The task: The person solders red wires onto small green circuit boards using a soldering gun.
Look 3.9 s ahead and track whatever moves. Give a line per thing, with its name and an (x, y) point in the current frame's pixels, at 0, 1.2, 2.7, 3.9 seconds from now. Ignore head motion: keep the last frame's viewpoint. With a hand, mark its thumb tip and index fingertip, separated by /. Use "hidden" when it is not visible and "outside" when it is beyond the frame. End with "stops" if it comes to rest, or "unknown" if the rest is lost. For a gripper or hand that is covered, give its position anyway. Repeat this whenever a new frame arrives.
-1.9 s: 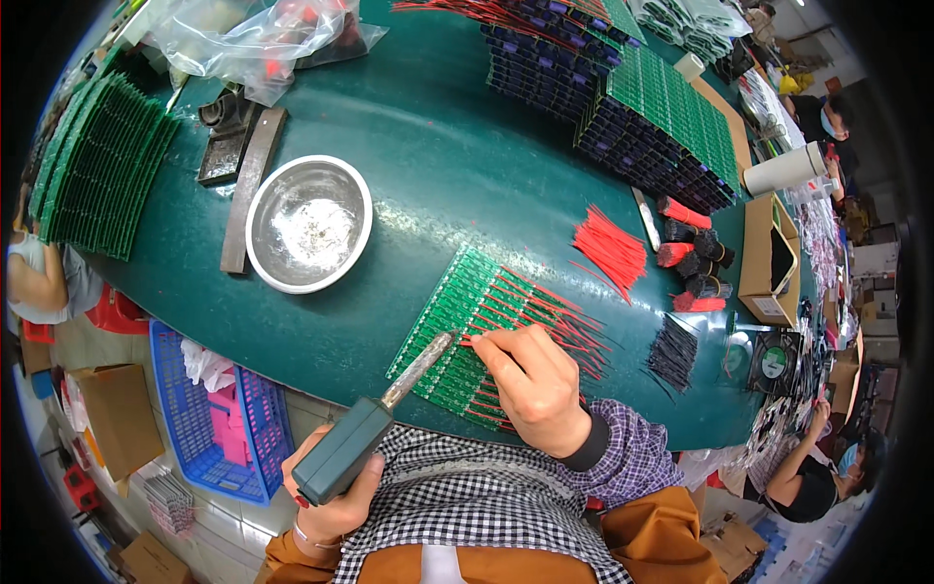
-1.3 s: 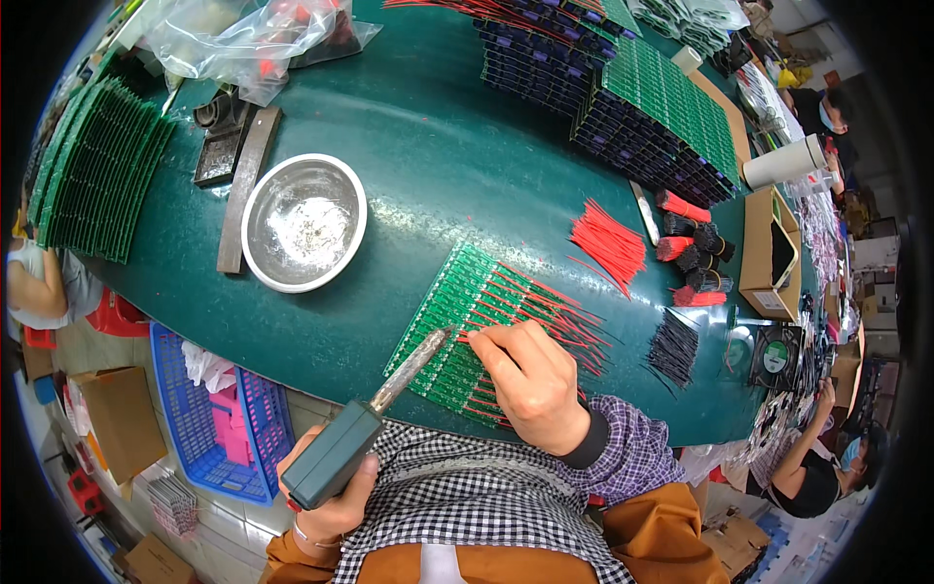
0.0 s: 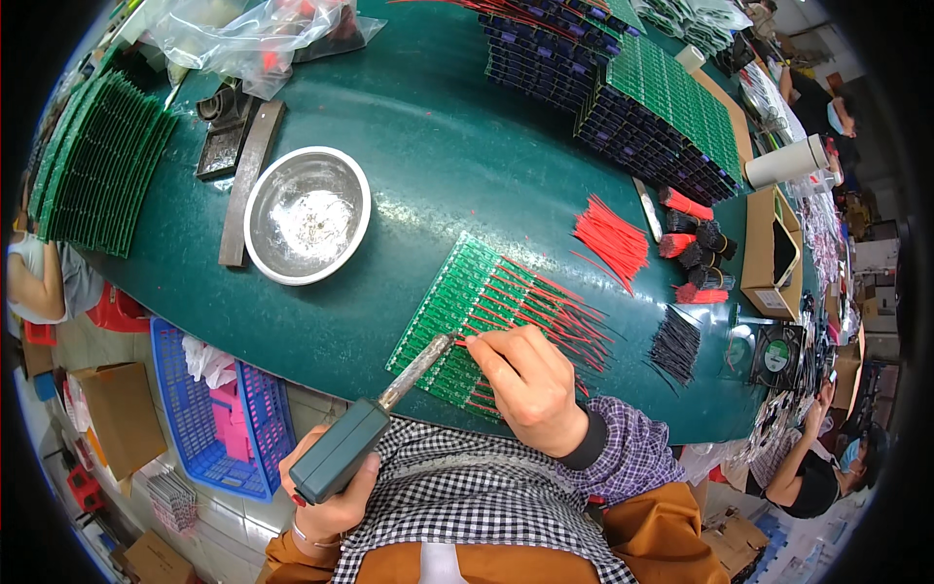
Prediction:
soldering gun: (344, 445) (334, 456) (330, 462) (340, 462)
small bunch of red wires: (466, 340) (461, 348) (457, 357) (455, 355)
right hand: (488, 362)/(475, 340) (482, 373)/(470, 350) (476, 385)/(467, 360) (477, 388)/(465, 358)

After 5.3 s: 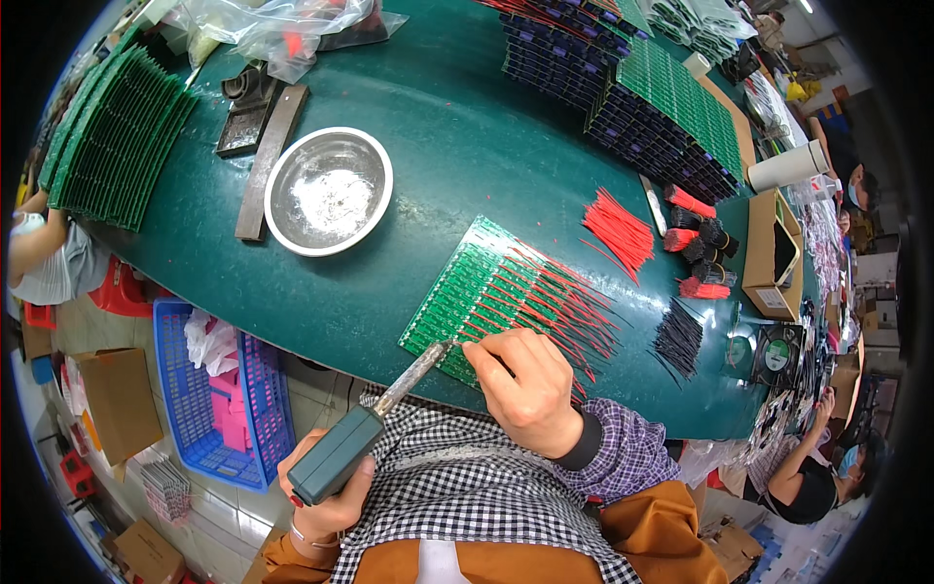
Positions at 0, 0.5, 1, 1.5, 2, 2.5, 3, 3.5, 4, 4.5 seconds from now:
soldering gun: (341, 450) (325, 453) (312, 442) (318, 450) (323, 455) (336, 454) (330, 457) (326, 456) (317, 453) (312, 451)
single red wire: hidden hidden (596, 248) (609, 251) (468, 363) (468, 367) (470, 367) (484, 379) stops
single red wire: hidden hidden hidden hidden hidden hidden hidden hidden (615, 226) (606, 249)
left hand: (366, 467)/(354, 447) (358, 465)/(347, 447) (348, 455)/(334, 440) (353, 461)/(341, 446) (356, 467)/(343, 451) (361, 470)/(347, 448) (359, 470)/(346, 448) (358, 469)/(344, 449) (354, 464)/(341, 447) (351, 464)/(332, 445)
right hand: (480, 372)/(473, 345) (482, 361)/(474, 344) (600, 254)/(603, 248) (603, 258)/(611, 254) (467, 359)/(474, 357) (469, 359)/(474, 355) (469, 357)/(474, 355) (469, 359)/(474, 357) (620, 228)/(625, 225) (606, 263)/(610, 257)

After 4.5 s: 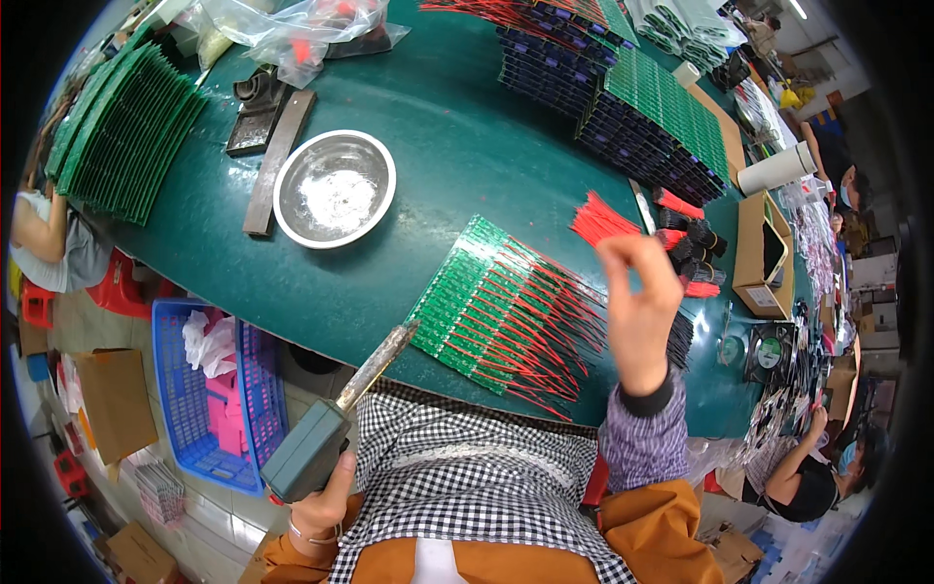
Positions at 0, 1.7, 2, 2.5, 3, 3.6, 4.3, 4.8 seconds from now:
soldering gun: (309, 445) (324, 461) (317, 454) (317, 435) (284, 410) (229, 363) (323, 340) (308, 348)
single red wire: (598, 245) (471, 370) (477, 380) stops
small bunch of black wires: hidden hidden hidden hidden (665, 322) (662, 311) (650, 295) (618, 287)
left hand: (348, 459)/(330, 440) (355, 473)/(341, 453) (349, 471)/(337, 453) (355, 447)/(337, 419) (321, 417)/(297, 388) (273, 384)/(224, 336) (360, 372)/(327, 333) (348, 377)/(313, 335)
right hand: (598, 260)/(602, 253) (467, 366)/(475, 365) (468, 363)/(475, 362) (514, 359)/(522, 355) (672, 328)/(676, 323) (665, 327)/(669, 324) (660, 315)/(660, 308) (627, 310)/(631, 308)

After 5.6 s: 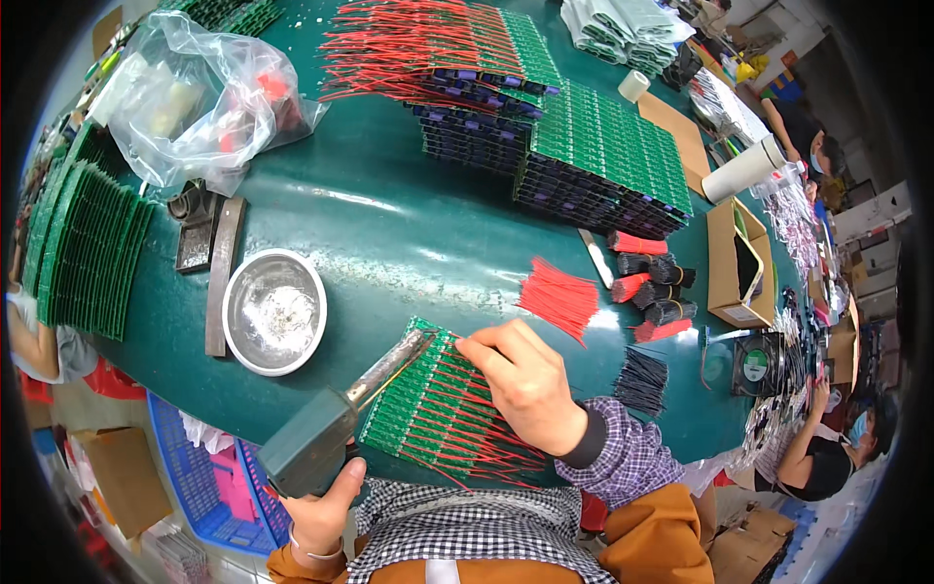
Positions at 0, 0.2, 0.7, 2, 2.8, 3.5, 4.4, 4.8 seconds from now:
soldering gun: (312, 441) (329, 443) (343, 441) (348, 441) (334, 449) (345, 443) (200, 438) (309, 464)
left hand: (354, 464)/(325, 429) (364, 465)/(339, 436) (372, 458)/(354, 438) (375, 457)/(358, 436) (366, 462)/(350, 437) (373, 459)/(356, 436) (240, 445)/(217, 423) (344, 477)/(319, 448)

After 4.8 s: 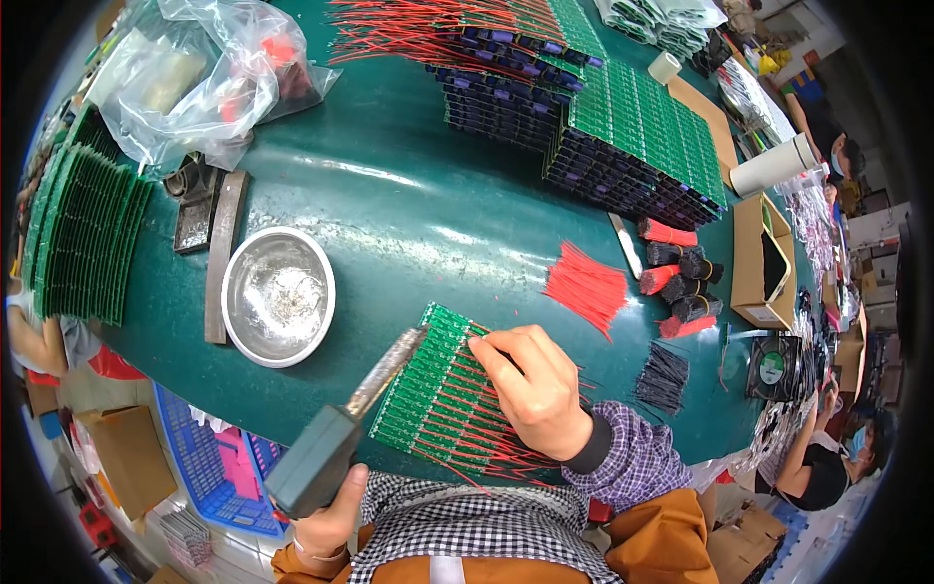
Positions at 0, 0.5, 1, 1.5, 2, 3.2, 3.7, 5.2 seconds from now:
soldering gun: (317, 457) (352, 450) (353, 450) (340, 456) (340, 459) (339, 463) (336, 467) (336, 475)
small bunch of black wires: (473, 337) (469, 337) (470, 337) (469, 336) (467, 346) (466, 345) (463, 355) (459, 364)
left hand: (353, 471)/(327, 440) (382, 463)/(365, 442) (382, 464)/(368, 443) (373, 470)/(357, 446) (373, 470)/(355, 447) (372, 475)/(357, 455) (368, 478)/(351, 455) (364, 485)/(351, 464)
right hand: (490, 368)/(480, 341) (488, 369)/(477, 341) (486, 369)/(477, 342) (487, 367)/(476, 342) (486, 377)/(474, 351) (485, 375)/(472, 350) (482, 386)/(469, 361) (481, 394)/(465, 368)

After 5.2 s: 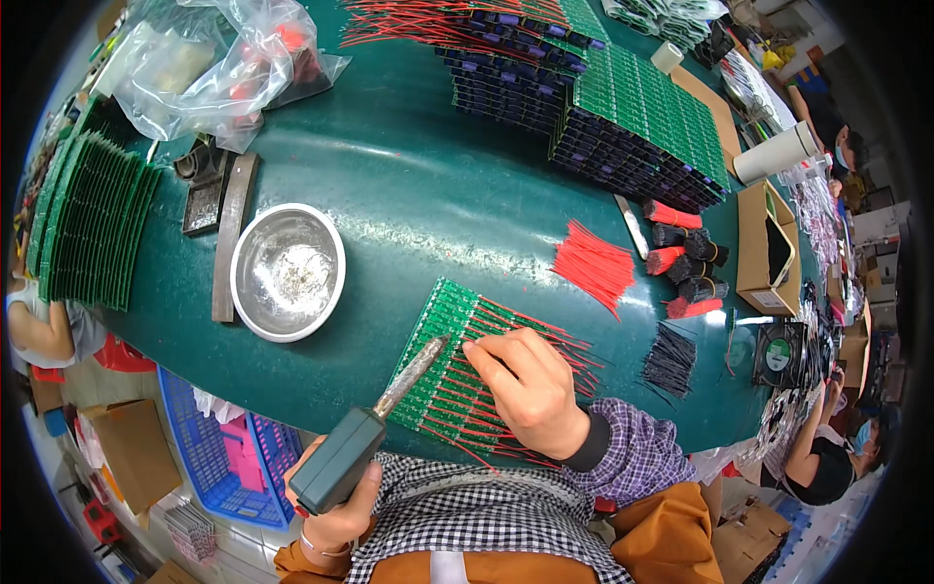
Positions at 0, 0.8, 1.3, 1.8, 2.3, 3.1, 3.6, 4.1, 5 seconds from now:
soldering gun: (341, 457) (343, 458) (346, 456) (285, 474) (298, 458) (331, 456) (340, 453) (342, 451) (336, 460)
left hand: (370, 468)/(357, 446) (375, 471)/(363, 450) (375, 469)/(363, 449) (320, 477)/(292, 452) (333, 468)/(304, 437) (368, 471)/(352, 446) (369, 467)/(354, 445) (373, 469)/(360, 446) (367, 471)/(351, 448)

